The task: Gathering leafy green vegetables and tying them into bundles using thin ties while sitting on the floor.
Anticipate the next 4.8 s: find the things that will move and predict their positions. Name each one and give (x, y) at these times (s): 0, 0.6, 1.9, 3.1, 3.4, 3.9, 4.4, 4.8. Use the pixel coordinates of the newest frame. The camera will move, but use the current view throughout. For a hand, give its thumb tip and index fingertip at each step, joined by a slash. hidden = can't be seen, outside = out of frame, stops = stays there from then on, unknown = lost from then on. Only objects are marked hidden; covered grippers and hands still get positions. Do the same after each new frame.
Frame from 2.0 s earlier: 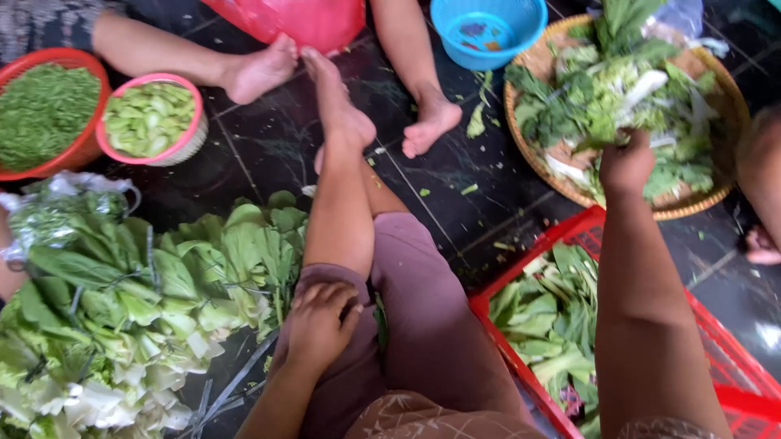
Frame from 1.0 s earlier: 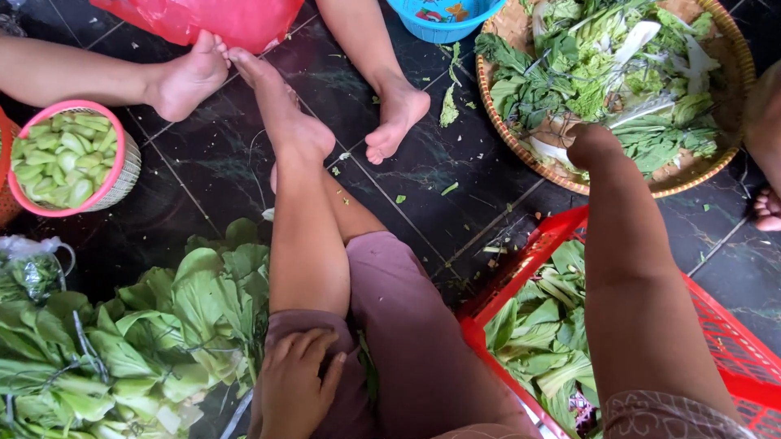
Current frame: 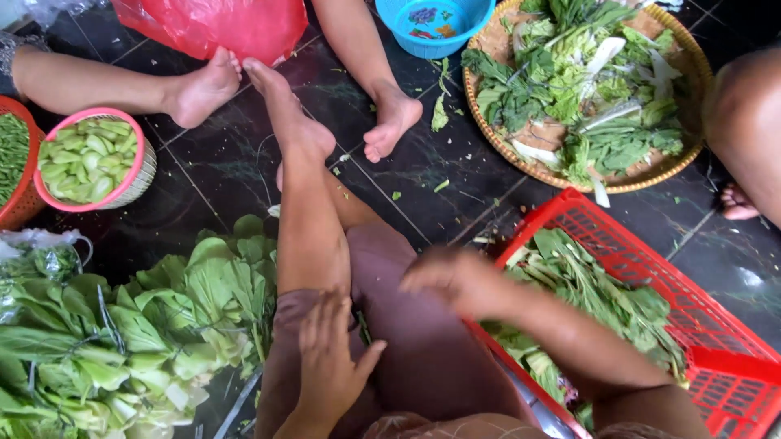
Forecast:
small bunch of bok choy: hidden hidden hidden hidden (591, 290) (598, 297) (610, 308) (636, 306)
thin grey tie: hidden (371, 416) (457, 381) stops
left hand: (382, 343)/(347, 299) (307, 428)/(319, 413) (378, 425)/(379, 400) (387, 414)/(385, 395) stops
right hand: (445, 295)/(402, 289) (453, 382)/(439, 374) (517, 261)/(526, 282) (499, 330)/(490, 325) (611, 279)/(614, 262) (591, 292)/(622, 257) (584, 289)/(570, 287) (596, 336)/(562, 320)

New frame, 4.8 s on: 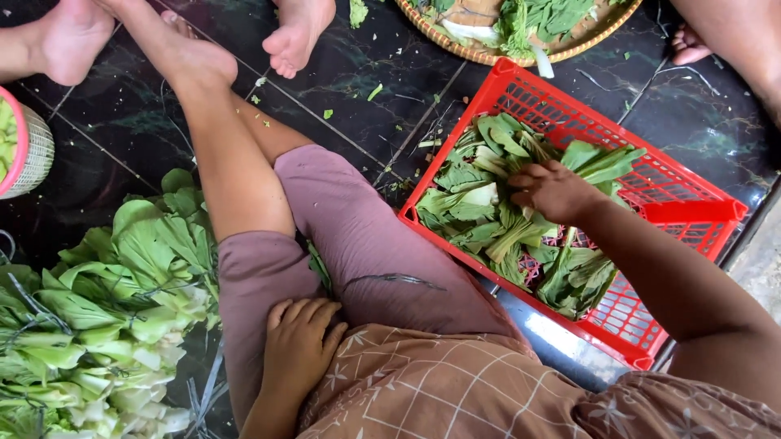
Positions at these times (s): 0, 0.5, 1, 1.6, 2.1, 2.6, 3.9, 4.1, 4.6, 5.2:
small bunch of bok choy: (580, 171) (569, 176) (563, 176) (529, 231) (540, 237) (524, 180) (321, 273) (313, 292) (310, 308) (281, 323)
left hand: (344, 322)/(338, 307) (344, 324)/(339, 309) (343, 324)/(339, 310) (344, 323)/(340, 308) (343, 323)/(338, 309) (341, 323)/(338, 310) (308, 253)/(307, 235) (291, 275)/(293, 238) (315, 291)/(301, 243) (308, 317)/(309, 309)
right hand: (544, 210)/(511, 203) (542, 190)/(529, 180) (544, 208)/(515, 196) (527, 239)/(518, 229) (505, 262)/(494, 247) (480, 203)/(495, 175) (274, 246)/(275, 226) (254, 248)/(266, 233) (248, 272)/(261, 194) (294, 311)/(254, 294)

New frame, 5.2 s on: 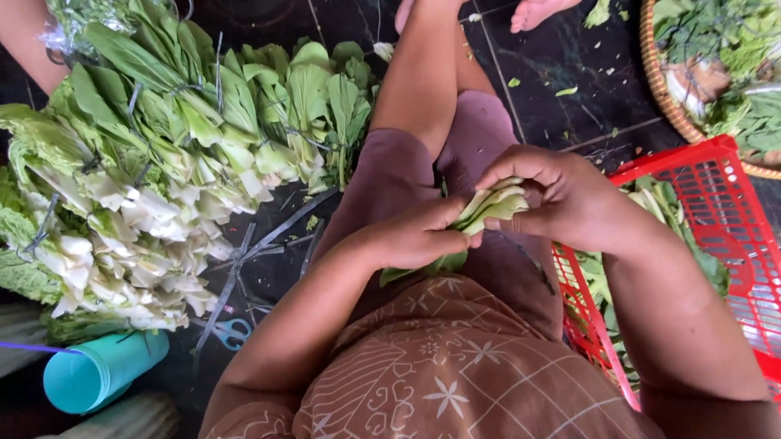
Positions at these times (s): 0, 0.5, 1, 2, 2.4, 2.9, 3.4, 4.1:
small bunch of bok choy: (461, 229) (454, 176) (438, 192) (438, 201) (437, 198) stops
thin grey tie: (422, 249) (422, 249) (414, 234) (458, 199) (453, 195) (437, 178) stops
left hand: (478, 240)/(479, 233) (378, 228)/(370, 215) (393, 248)/(399, 235) (453, 199)/(453, 192) (448, 189)/(451, 189) (444, 185)/(443, 189) (447, 196)/(446, 197) (440, 191)/(439, 195)
right hand: (493, 226)/(478, 191) (468, 239)/(465, 235) (450, 268)/(437, 252) (457, 184)/(458, 176) (468, 178)/(458, 169) (451, 204)/(449, 199) (450, 207)/(451, 191) (451, 200)/(446, 193)

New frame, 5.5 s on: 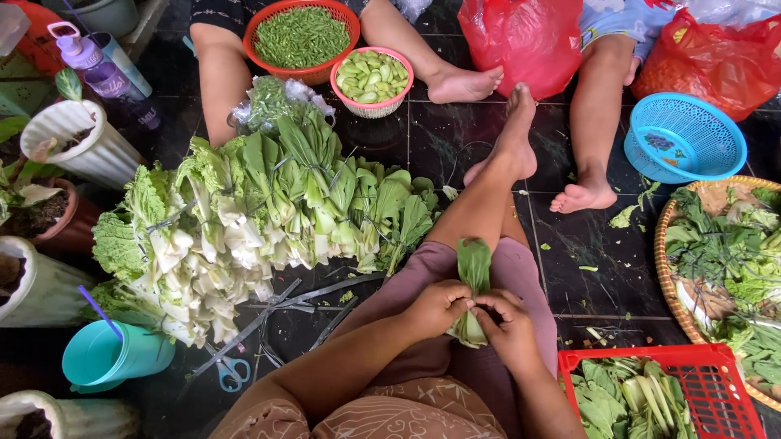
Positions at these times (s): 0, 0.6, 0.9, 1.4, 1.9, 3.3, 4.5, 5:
small bunch of bok choy: (471, 288) (475, 287) (476, 287) (478, 291) (475, 289) (369, 212) stops
thin grey tie: (472, 305) (468, 312) (471, 311) (473, 309) (470, 306) (380, 232) stops
left hand: (473, 300)/(468, 305) (467, 300)/(468, 299) (470, 304)/(472, 303) (468, 304)/(473, 301) (462, 293)/(462, 301) (451, 305)/(453, 292) (463, 308)/(460, 296) (452, 312)/(449, 298)
right hand: (476, 310)/(474, 299) (471, 319)/(468, 316) (474, 317)/(475, 309) (477, 313)/(479, 310) (477, 310)/(475, 309) (563, 297)/(564, 290) (688, 279)/(683, 269) (681, 271)/(685, 267)

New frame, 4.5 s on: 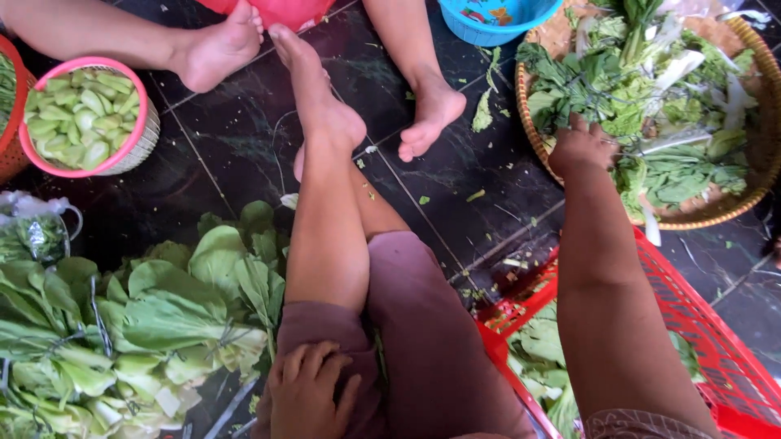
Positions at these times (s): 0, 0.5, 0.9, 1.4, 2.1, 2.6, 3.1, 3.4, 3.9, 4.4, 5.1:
bunch of long-stemmed leafy greens: (583, 405) (583, 405) (583, 405) (583, 405) (583, 405) (583, 405) (583, 405) (645, 356) (646, 372) (708, 417) outside
left hand: (357, 377)/(348, 360) (353, 377)/(343, 358) (350, 379)/(341, 364) (350, 373)/(339, 357) (372, 388)/(332, 331) outside outside outside outside outside outside/(302, 435)
right hand: (564, 154)/(556, 141) (555, 146)/(557, 136) (567, 128)/(569, 105) (549, 141)/(545, 121) (449, 292)/(429, 290) outside (555, 343)/(542, 318) (573, 304)/(607, 287) (639, 319)/(652, 328) (737, 351)/(735, 343) outside

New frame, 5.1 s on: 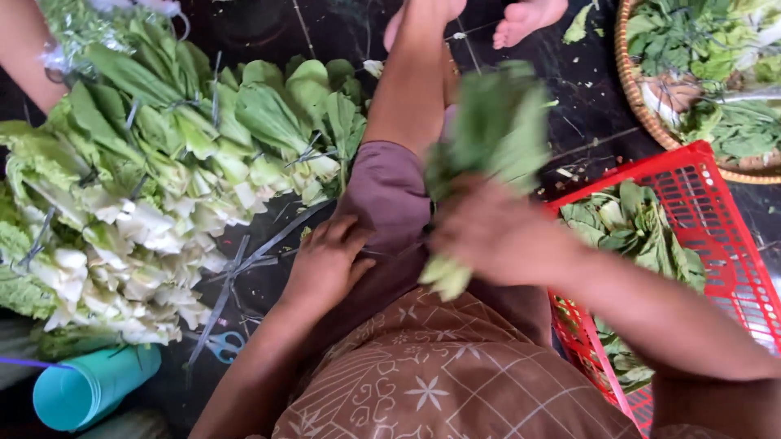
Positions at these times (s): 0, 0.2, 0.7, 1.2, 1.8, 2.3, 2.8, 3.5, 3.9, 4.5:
bunch of long-stemmed leafy greens: (478, 177) (421, 197) (431, 203) (431, 203) (430, 205) (431, 203) (431, 202) (430, 204) (429, 205) (436, 199)
thin grey tie: (388, 256) (382, 247) (384, 237) (400, 244) (436, 223) (428, 216) (426, 220) (433, 232) (430, 225) (441, 221)
left hand: (369, 263)/(367, 235) (365, 252)/(366, 244) (356, 238)/(354, 230) (381, 233)/(384, 227) (437, 225)/(437, 215) (425, 214)/(425, 213) (423, 207)/(423, 212) (430, 229)/(430, 224) (420, 222)/(424, 220) (390, 211)/(395, 223)
right hand: (453, 251)/(450, 247) (405, 279)/(407, 279) (482, 271)/(482, 248) (485, 278)/(483, 274) (443, 217)/(440, 195) (436, 215)/(436, 184) (431, 231)/(429, 228) (441, 226)/(441, 226) (432, 230)/(432, 209) (489, 224)/(486, 223)

